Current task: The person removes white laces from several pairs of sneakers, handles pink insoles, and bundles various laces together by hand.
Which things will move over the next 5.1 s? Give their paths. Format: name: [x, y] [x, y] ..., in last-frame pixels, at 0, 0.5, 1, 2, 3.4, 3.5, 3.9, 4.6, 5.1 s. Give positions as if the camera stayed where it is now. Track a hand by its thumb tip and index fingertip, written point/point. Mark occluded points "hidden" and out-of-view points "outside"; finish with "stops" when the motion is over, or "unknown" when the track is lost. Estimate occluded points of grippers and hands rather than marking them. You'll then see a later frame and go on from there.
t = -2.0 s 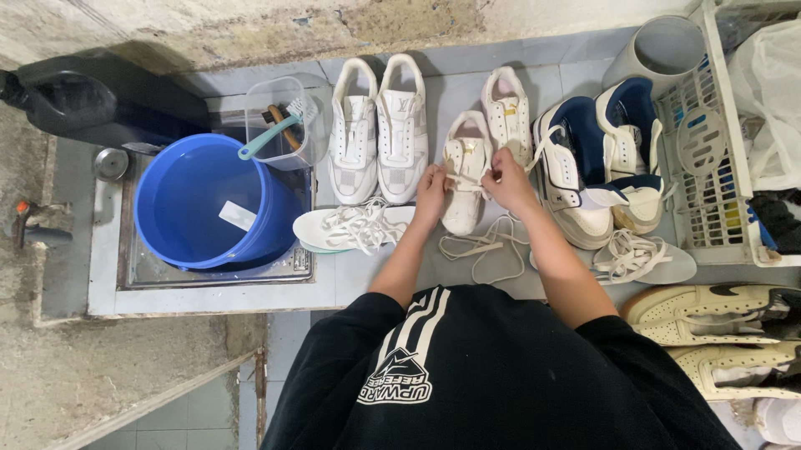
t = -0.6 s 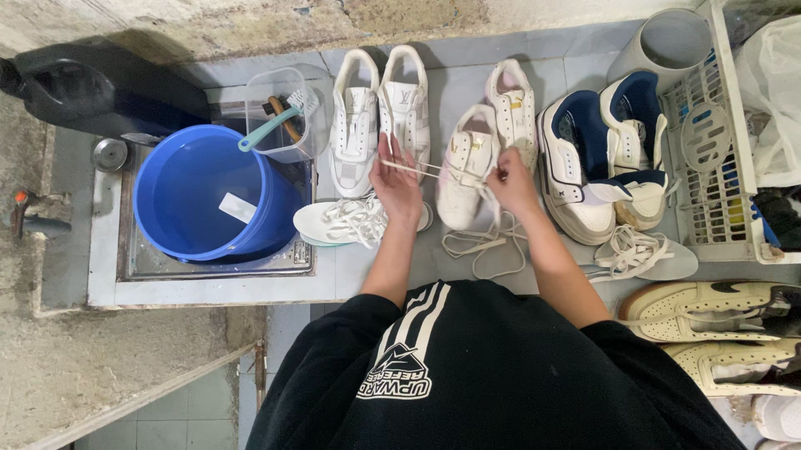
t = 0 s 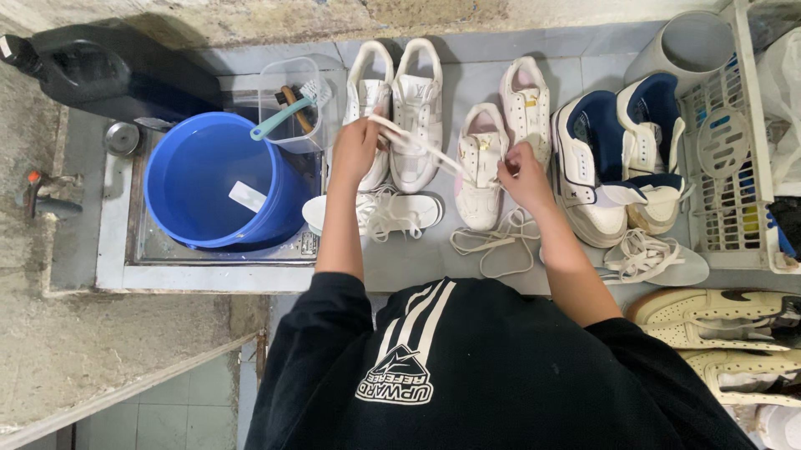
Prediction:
white and pink sneaker: [481, 166] [479, 165] [483, 162] [482, 153] [491, 136] [491, 136] [491, 136] [483, 146] [479, 144]
white shoelace: [428, 149] [434, 126] [442, 137] [597, 112] [497, 177] [507, 167] [499, 226] [486, 226] [486, 226]
left hand: [376, 117]/[387, 129] [436, 150]/[414, 109] [486, 214]/[481, 160] [499, 190]/[477, 150] [474, 171]/[485, 154] [495, 157]/[506, 137] [479, 254]/[479, 211] [467, 113]/[462, 105] [473, 115]/[456, 118]
right hand: [499, 164]/[513, 154] [476, 196]/[482, 191] [482, 189]/[491, 184] [630, 115]/[620, 105] [510, 192]/[507, 165] [511, 178]/[510, 149] [516, 239]/[521, 206] [490, 120]/[486, 103] [486, 143]/[487, 135]

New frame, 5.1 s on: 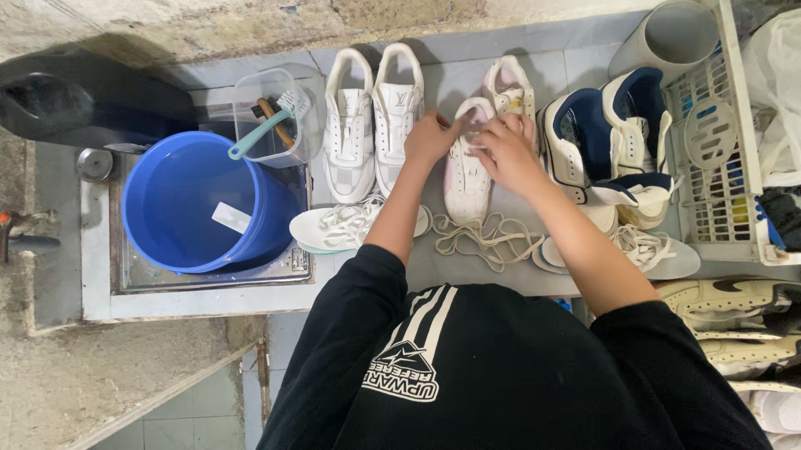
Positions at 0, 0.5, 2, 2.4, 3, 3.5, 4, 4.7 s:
white and pink sneaker: [512, 100] [512, 100] [512, 100] [512, 100] [512, 100] [512, 100] [512, 100] [519, 127]
pink insole: hidden hidden hidden hidden [513, 99] [555, 163] [501, 249] [500, 242]
left hand: [460, 126]/[443, 129] [456, 136]/[447, 134] [444, 149]/[432, 143] [442, 144]/[432, 139] [444, 127]/[438, 122] [471, 164]/[465, 142] [480, 155]/[467, 146] [506, 106]/[503, 100]
right hand: [475, 156]/[476, 148] [472, 161]/[477, 143] [474, 162]/[476, 158] [457, 156]/[467, 149] [528, 102]/[534, 104] [572, 167]/[600, 144] [540, 176]/[544, 144] [540, 159]/[534, 145]

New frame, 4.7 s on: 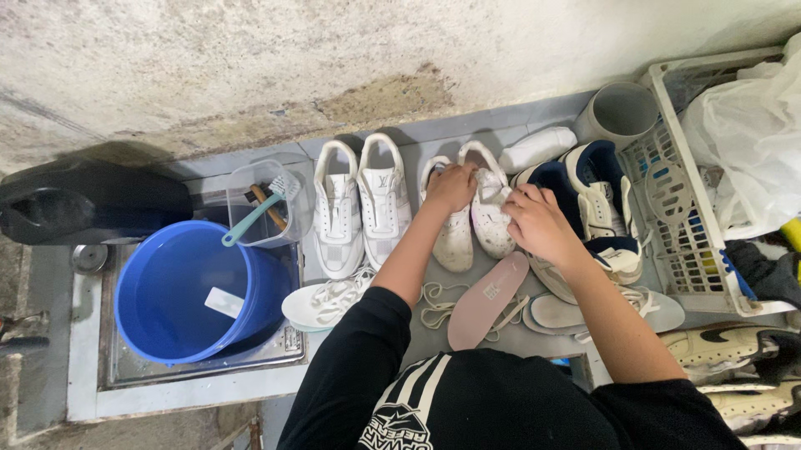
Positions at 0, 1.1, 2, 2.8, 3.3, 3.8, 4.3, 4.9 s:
white and pink sneaker: [449, 219] [449, 219] [444, 220] [444, 218] [447, 216] [437, 193] stops
pink insole: [488, 301] [488, 301] [488, 301] [488, 301] [488, 301] [488, 301] [488, 301] [499, 270]
pink insole: hidden hidden hidden hidden [587, 141] [538, 240] [475, 265] [455, 263]
white shoe stuffing wad: hidden [551, 112] [538, 125] stops
left hand: [476, 177]/[473, 171] [463, 161]/[454, 162] [447, 173]/[447, 170] [448, 172]/[445, 166] [462, 179]/[440, 173] [442, 172]/[434, 165] [438, 292]/[432, 265] [434, 288]/[435, 259]
right hand: [512, 225]/[505, 212] [525, 138]/[539, 132] [459, 177]/[480, 168] [473, 183]/[475, 178] [595, 137]/[588, 136] [524, 267]/[522, 258] [504, 308]/[482, 280] [488, 298]/[492, 247]

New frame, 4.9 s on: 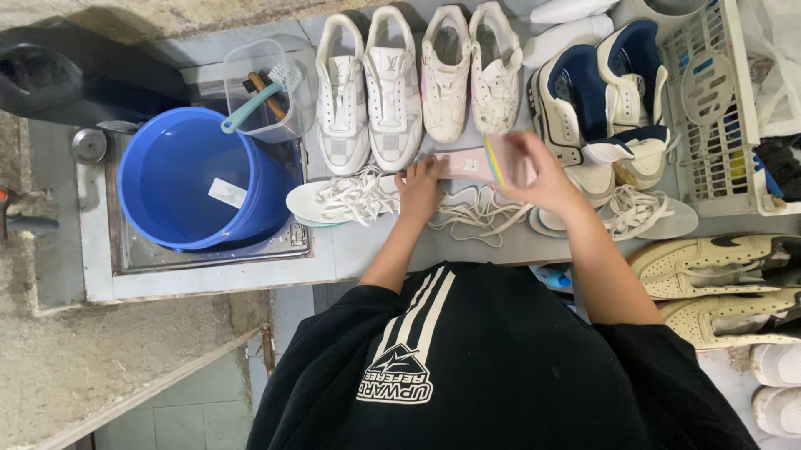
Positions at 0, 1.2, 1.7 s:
white shoelace: [476, 212] [487, 157] [493, 151]
white shoelace: [488, 221] [494, 157] [501, 151]
pink insole: [511, 162] [484, 163] [499, 163]
left hand: [440, 192]/[442, 160] [462, 193]/[468, 162] [478, 191]/[474, 151]
right hand: [496, 192]/[505, 138] [495, 191]/[497, 157] [525, 184]/[537, 164]

